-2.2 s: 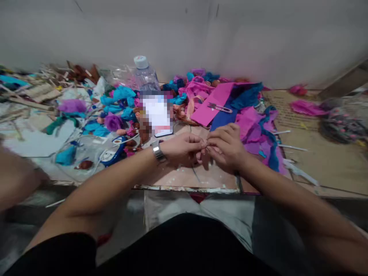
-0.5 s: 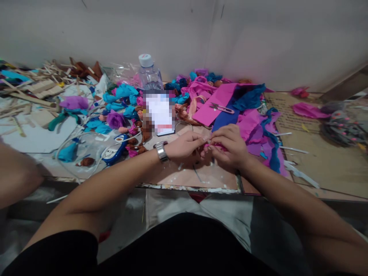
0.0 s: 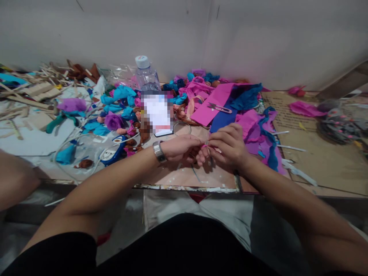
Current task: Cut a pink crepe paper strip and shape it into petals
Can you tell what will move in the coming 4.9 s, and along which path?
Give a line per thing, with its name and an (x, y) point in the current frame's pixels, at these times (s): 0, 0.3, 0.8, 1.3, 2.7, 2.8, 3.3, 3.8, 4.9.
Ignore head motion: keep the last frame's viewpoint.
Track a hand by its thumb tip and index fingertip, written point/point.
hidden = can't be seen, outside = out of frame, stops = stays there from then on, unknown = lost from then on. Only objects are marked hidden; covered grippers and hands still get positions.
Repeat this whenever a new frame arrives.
small pink crepe paper piece: (208, 146) (208, 146) (214, 142) hidden (215, 143) (215, 144) (218, 143) stops
left hand: (211, 142)/(207, 156) (213, 144)/(201, 154) (202, 144)/(201, 143) (203, 147)/(203, 146) (206, 144)/(208, 143) (206, 145)/(208, 144) (209, 141)/(208, 140) (209, 140)/(207, 140) (211, 144)/(210, 142)
right hand: (208, 149)/(207, 147) (209, 149)/(207, 148) (209, 143)/(209, 146) (205, 148)/(209, 152) (207, 145)/(208, 143) (208, 145)/(209, 143) (209, 143)/(210, 142) stops

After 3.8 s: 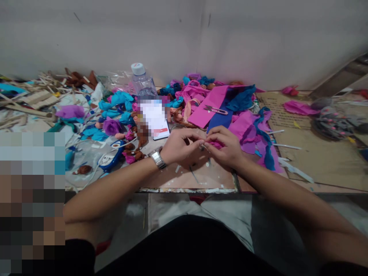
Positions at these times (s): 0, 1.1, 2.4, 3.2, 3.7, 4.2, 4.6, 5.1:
small pink crepe paper piece: (214, 144) (213, 142) (212, 142) (213, 142) (213, 143) (212, 142) (209, 145) (205, 147)

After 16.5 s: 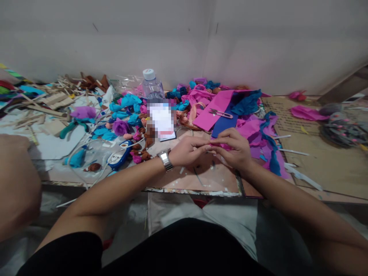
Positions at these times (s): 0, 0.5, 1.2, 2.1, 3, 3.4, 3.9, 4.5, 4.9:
left hand: (212, 148)/(217, 147) (210, 148)/(222, 137) (212, 157)/(223, 132) (212, 149)/(214, 146) (211, 150)/(217, 150) (212, 147)/(215, 147) (212, 143)/(213, 145) (214, 144)/(211, 147) (213, 144)/(211, 141)
right hand: (211, 147)/(210, 142) (212, 148)/(214, 142) (213, 147)/(215, 142) (209, 152)/(215, 148) (208, 154)/(217, 152) (208, 154)/(215, 151) (210, 147)/(216, 147) (214, 147)/(211, 143) (213, 148)/(211, 144)

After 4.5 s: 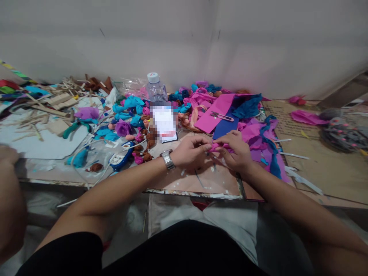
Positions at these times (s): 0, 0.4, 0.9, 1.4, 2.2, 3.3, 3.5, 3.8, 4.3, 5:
left hand: (215, 146)/(213, 149) (215, 146)/(213, 144) (214, 150)/(216, 144) (215, 151)/(216, 148) (215, 152)/(216, 149) (214, 147)/(209, 144) (215, 149)/(205, 146) (217, 150)/(209, 146) (216, 152)/(209, 148) (215, 150)/(208, 145)
right hand: (216, 150)/(213, 145) (214, 150)/(212, 146) (213, 153)/(214, 148) (212, 156)/(218, 151) (212, 154)/(217, 152) (215, 150)/(217, 149) (215, 153)/(212, 144) (217, 151)/(215, 146) (216, 152)/(213, 148) (213, 153)/(215, 149)

